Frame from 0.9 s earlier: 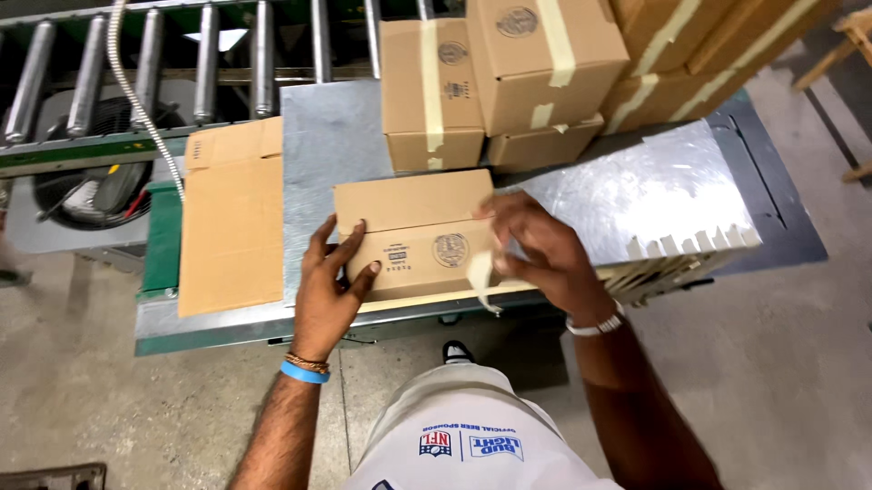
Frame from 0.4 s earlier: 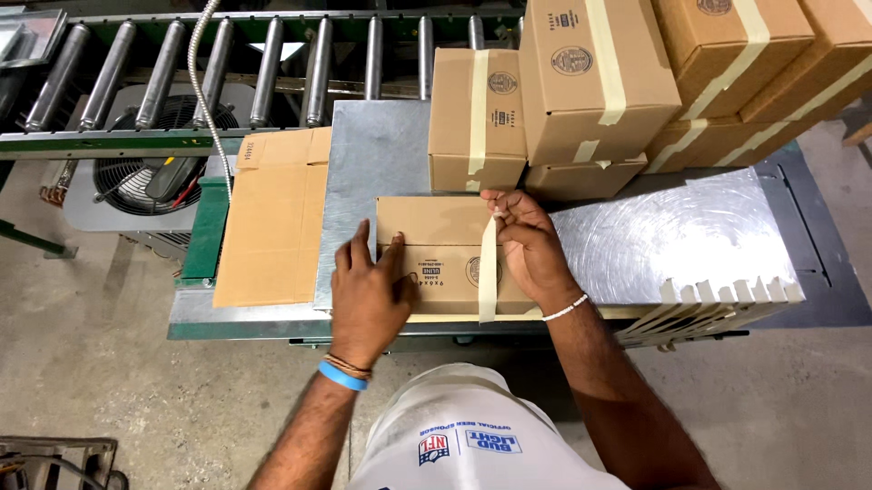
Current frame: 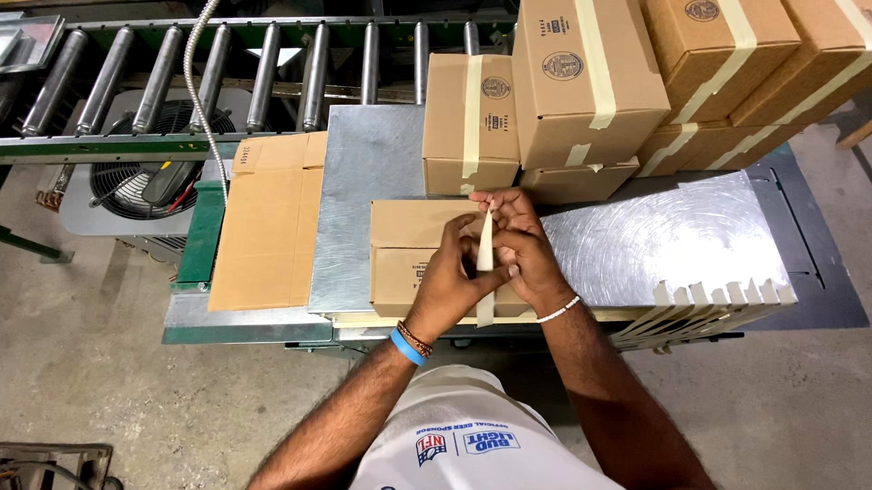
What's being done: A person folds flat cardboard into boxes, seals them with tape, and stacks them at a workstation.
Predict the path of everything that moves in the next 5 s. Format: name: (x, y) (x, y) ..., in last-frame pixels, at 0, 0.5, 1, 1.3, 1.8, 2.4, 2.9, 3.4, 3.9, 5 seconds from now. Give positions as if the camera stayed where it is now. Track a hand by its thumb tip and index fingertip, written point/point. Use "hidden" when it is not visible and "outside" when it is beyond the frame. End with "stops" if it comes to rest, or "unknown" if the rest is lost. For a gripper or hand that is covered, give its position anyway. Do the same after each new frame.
strip of masking tape: (485, 261) (469, 235) (430, 234) (433, 234) (438, 237) (442, 235) (454, 236) (455, 245) stops
left hand: (509, 274)/(473, 219) (453, 271)/(443, 237) (359, 246)/(357, 234) (363, 236)/(360, 235) (372, 236)/(369, 236) (397, 242)/(381, 214) (406, 259)/(393, 227) (405, 259)/(392, 228) (406, 260)/(392, 227) (419, 277)/(388, 236)
right hand: (490, 242)/(496, 206) (477, 232)/(514, 193) (489, 217)/(530, 188) (491, 226)/(529, 194) (489, 233)/(526, 198) (491, 229)/(528, 196) (543, 225)/(554, 226) (540, 243)/(544, 244) (527, 255)/(517, 253) (524, 233)/(531, 231)

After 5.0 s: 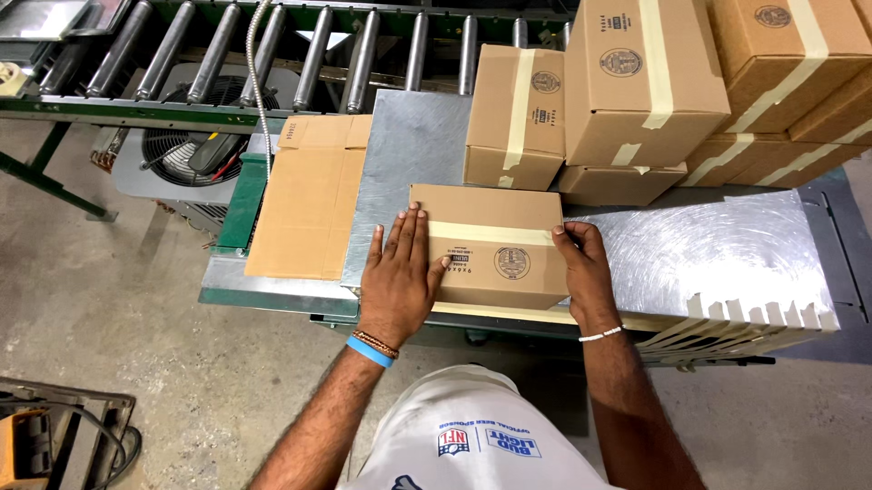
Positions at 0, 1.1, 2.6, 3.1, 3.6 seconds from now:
small printed cardboard box: (488, 245) (488, 242) (512, 69) (523, 61) (519, 62)
strip of masking tape: (488, 234) (485, 231) (517, 59) (527, 52) (520, 52)
left hand: (451, 258)/(424, 215) (417, 253)/(410, 238) (452, 17)/(429, 13) (504, 109)/(509, 63) (507, 107)/(501, 61)
right hand: (558, 228)/(565, 227) (562, 226)/(569, 226) (544, 177)/(551, 153) (507, 126)/(514, 84) (523, 123)/(509, 87)

